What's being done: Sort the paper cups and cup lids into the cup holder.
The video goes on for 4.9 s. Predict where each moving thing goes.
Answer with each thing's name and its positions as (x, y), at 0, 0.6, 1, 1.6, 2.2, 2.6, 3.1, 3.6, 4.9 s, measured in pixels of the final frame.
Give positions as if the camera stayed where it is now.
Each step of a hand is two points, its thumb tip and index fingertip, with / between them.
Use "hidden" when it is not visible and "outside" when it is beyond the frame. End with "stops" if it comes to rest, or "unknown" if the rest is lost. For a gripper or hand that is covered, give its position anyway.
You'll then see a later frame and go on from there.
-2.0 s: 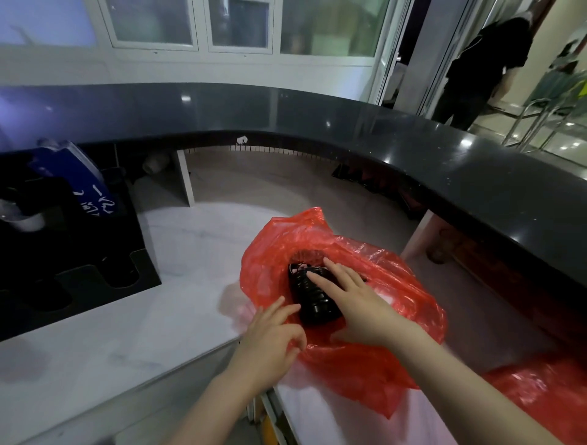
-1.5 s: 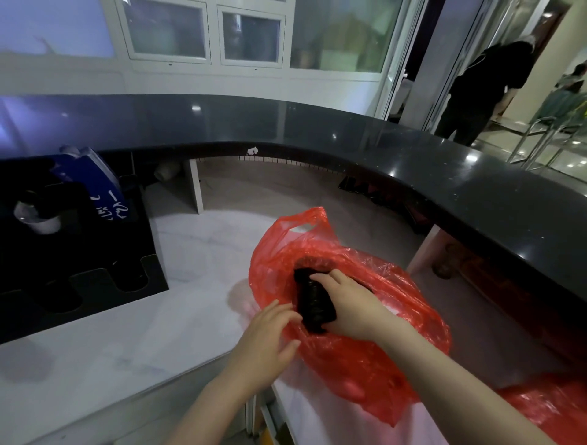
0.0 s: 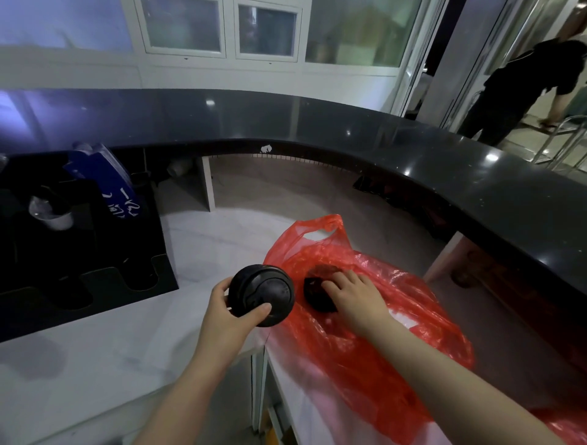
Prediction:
stack of black cup lids: (261, 295) (257, 293) (264, 283) (268, 296) (276, 300) (271, 296) (277, 301) (273, 294) (266, 272)
stack of black cup lids: (319, 294) (321, 267) (337, 245) (309, 269) (309, 282) (300, 298) (300, 308) (283, 294) (274, 272)
short stack of black cup lids: hidden (366, 309) (366, 309) (366, 309) (366, 309) (366, 309) (366, 309) (357, 304) (337, 255)
left hand: (268, 307)/(241, 276) (262, 301)/(236, 277) (267, 288)/(240, 260) (282, 291)/(253, 263) (283, 298)/(262, 269) (296, 310)/(260, 264) (304, 327)/(275, 265) (281, 302)/(260, 265) (273, 276)/(250, 249)
right hand: (334, 308)/(327, 283) (324, 276)/(328, 268) (353, 249)/(351, 237) (330, 241)/(307, 242) (322, 282)/(312, 247) (312, 299)/(299, 262) (308, 308)/(306, 272) (374, 299)/(366, 303) (327, 283)/(333, 230)

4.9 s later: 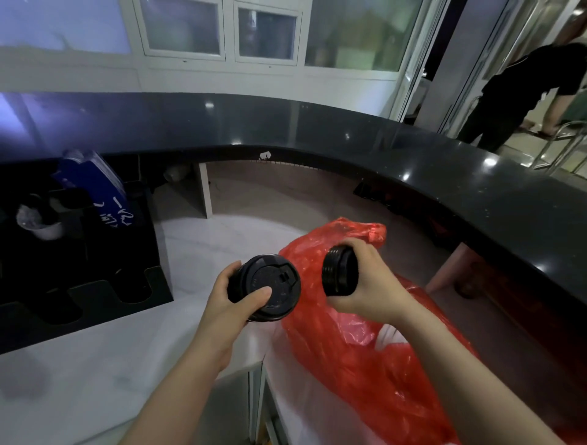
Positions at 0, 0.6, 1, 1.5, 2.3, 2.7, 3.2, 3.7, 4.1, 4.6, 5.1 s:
stack of black cup lids: (264, 287) (220, 304) (116, 357) (1, 330) (109, 223) (105, 218) (111, 243) (121, 246) stops
stack of black cup lids: (272, 286) (230, 299) (135, 347) (23, 323) (120, 218) (114, 214) (115, 242) (123, 242) (123, 242) hidden hidden
short stack of black cup lids: (339, 271) (264, 296) (157, 344) (28, 317) (126, 206) (115, 206) (113, 237) (123, 235) (123, 235) hidden hidden
red plastic bag of lids: (371, 339) (371, 339) (371, 339) (371, 339) (371, 339) (371, 339) (371, 339) (371, 339) (371, 339) (371, 339) (343, 310)
left hand: (272, 292)/(247, 262) (230, 311)/(203, 274) (135, 361)/(71, 324) (16, 341)/outside (100, 254)/(89, 226) (89, 259)/(90, 239) (72, 264)/(75, 244) (46, 271)/(50, 247) (71, 261)/(65, 214) (241, 265)/(248, 226) (334, 305)/(353, 289)
right hand: (328, 299)/(335, 243) (246, 336)/(259, 253) (143, 395)/(138, 290) (9, 380)/(26, 253) (110, 243)/(113, 167) (107, 243)/(108, 177) (108, 272)/(101, 211) (87, 273)/(108, 202) (113, 252)/(132, 211) (375, 322)/(382, 303) (407, 341)/(437, 326)

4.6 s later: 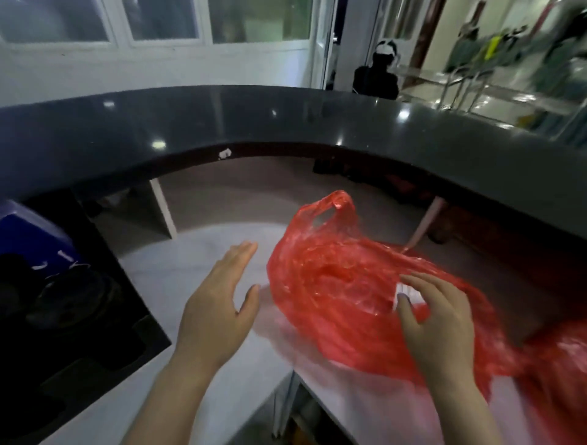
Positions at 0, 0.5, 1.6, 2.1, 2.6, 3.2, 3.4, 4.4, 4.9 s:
red plastic bag of lids: (371, 298) (349, 299) (313, 316) (239, 305) stops
stack of white cup lids: (409, 295) (409, 295) (335, 264) (277, 257) (67, 312) hidden hidden hidden hidden
left hand: (257, 285)/(253, 241) (354, 291)/(367, 271) (328, 285)/(324, 232) (274, 279)/(251, 220) (85, 359)/(13, 301) unknown
right hand: (401, 296)/(403, 277) (420, 301)/(439, 278) (372, 288)/(386, 247) (285, 273)/(281, 218) (88, 327)/(60, 261) outside unknown

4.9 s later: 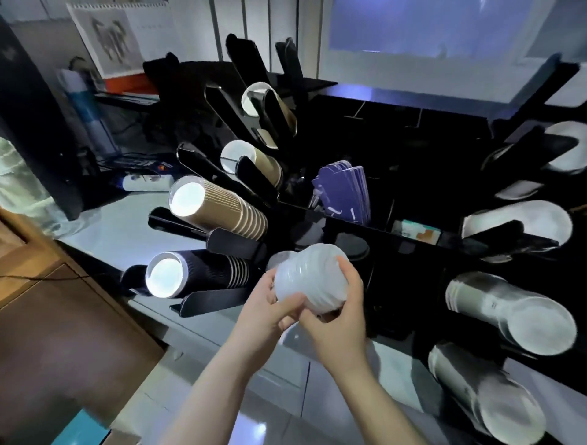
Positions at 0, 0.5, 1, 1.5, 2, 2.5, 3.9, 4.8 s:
stack of white cup lids: (312, 279) (341, 254) (334, 267) (333, 267) (333, 267) hidden hidden hidden
left hand: (306, 297)/(301, 266) (286, 291)/(290, 257) (292, 294)/(291, 255) (295, 293)/(299, 250) (512, 316)/(560, 204) unknown
right hand: (293, 307)/(335, 259) (317, 273)/(353, 236) (316, 280)/(349, 252) (326, 273)/(339, 249) (572, 310)/(572, 259) unknown

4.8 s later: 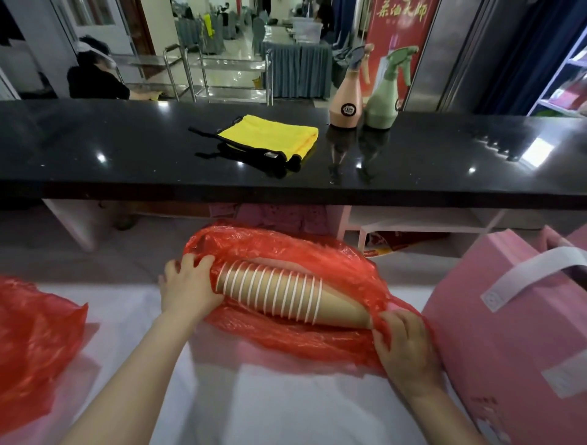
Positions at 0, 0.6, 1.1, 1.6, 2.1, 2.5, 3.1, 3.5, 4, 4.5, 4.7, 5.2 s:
red plastic bag of cups: (303, 298) (291, 292) (283, 287) (296, 289) (299, 287) (294, 290) (296, 303) stops
stack of brown paper cups: (293, 295) (296, 293) (289, 278) (308, 257) (323, 252) (333, 253) (326, 245) (265, 238) (46, 354) hidden hidden hidden
left hand: (222, 294)/(211, 255) (210, 286)/(210, 251) (212, 278)/(197, 245) (201, 278)/(200, 245) (200, 278)/(198, 237) (199, 271)/(183, 244) (202, 270)/(206, 236) (109, 290)/(113, 267) outside unknown
right hand: (382, 326)/(384, 313) (353, 332)/(356, 301) (348, 309)/(354, 269) (358, 255)/(363, 240) (363, 248)/(363, 237) (382, 250)/(372, 243) (388, 241)/(370, 235) (329, 227)/(307, 223) (124, 307)/(98, 292) unknown

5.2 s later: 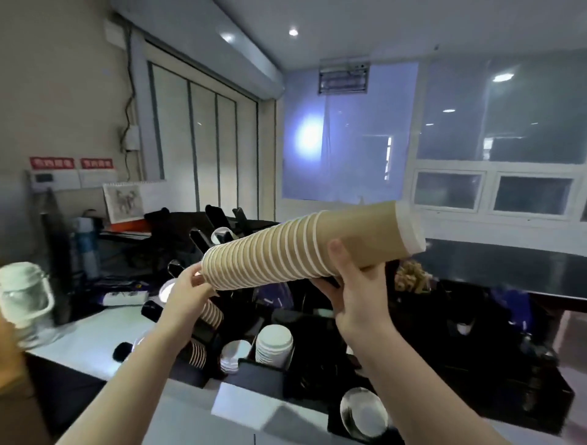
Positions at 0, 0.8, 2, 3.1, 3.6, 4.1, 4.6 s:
stack of brown paper cups: (312, 246) (222, 154) (195, 173) (176, 188) hidden hidden hidden
left hand: (215, 293)/(220, 269) (190, 220)/(201, 216) (208, 227)/(215, 227) (207, 229)/(218, 206) (432, 310)/(450, 267) unknown
right hand: (332, 244)/(349, 226) (192, 149)/(222, 135) (170, 165)/(195, 146) (220, 217)/(229, 202) (466, 330)/(467, 298) unknown

